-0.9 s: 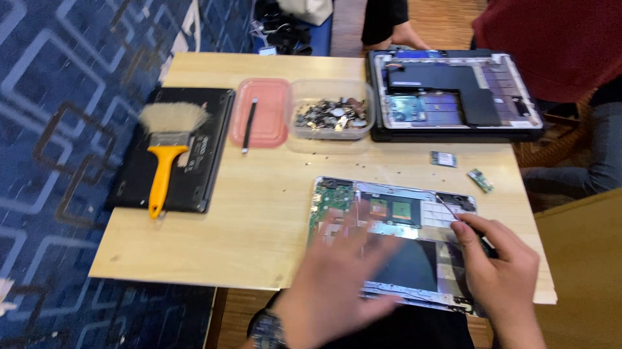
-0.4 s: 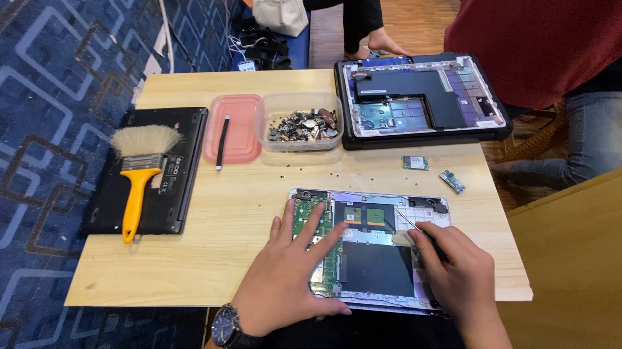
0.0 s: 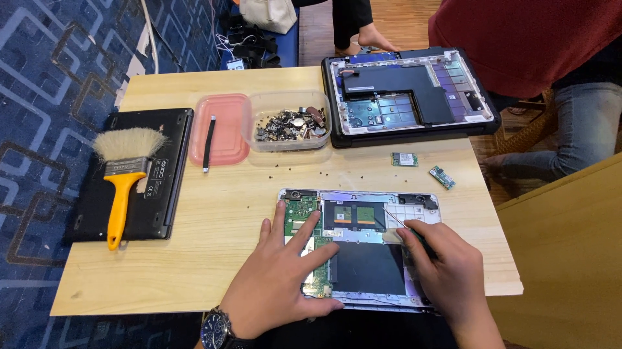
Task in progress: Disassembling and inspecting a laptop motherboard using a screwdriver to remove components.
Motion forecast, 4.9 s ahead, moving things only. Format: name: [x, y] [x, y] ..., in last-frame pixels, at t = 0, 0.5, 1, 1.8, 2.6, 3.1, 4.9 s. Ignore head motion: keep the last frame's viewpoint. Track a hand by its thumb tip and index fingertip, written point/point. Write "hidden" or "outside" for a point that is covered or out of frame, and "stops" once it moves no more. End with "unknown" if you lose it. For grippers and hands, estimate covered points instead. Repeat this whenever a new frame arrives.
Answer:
small blue-handled screwdriver: [415, 237] [416, 236] [415, 235] [414, 236] [383, 273] [383, 278] hidden
left hand: [340, 309]/[335, 248] [348, 315]/[338, 249] [344, 321]/[337, 239] [327, 289]/[314, 228] [322, 314]/[311, 228] [308, 319]/[303, 296] [297, 285]/[300, 268]
right hand: [404, 233]/[405, 228] [405, 232]/[405, 227] [404, 234]/[405, 227] [406, 236]/[405, 226] [375, 276]/[376, 270] [367, 277]/[378, 274] [371, 298]/[370, 294]

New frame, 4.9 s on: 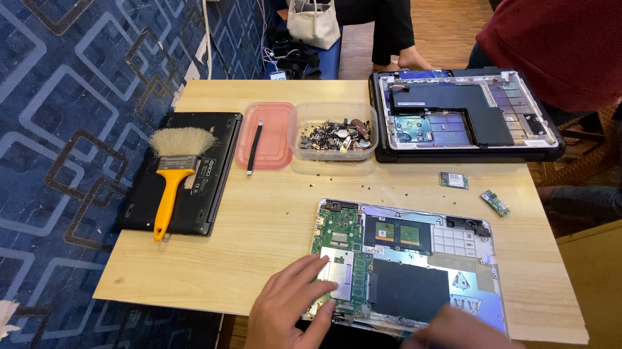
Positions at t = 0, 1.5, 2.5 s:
small blue-handled screwdriver: hidden [394, 214] [389, 201]
left hand: [336, 305]/[339, 287] [369, 281]/[366, 288] [342, 264]/[340, 274]
right hand: [411, 331]/[411, 325] [368, 214]/[391, 219] [369, 200]/[393, 208]

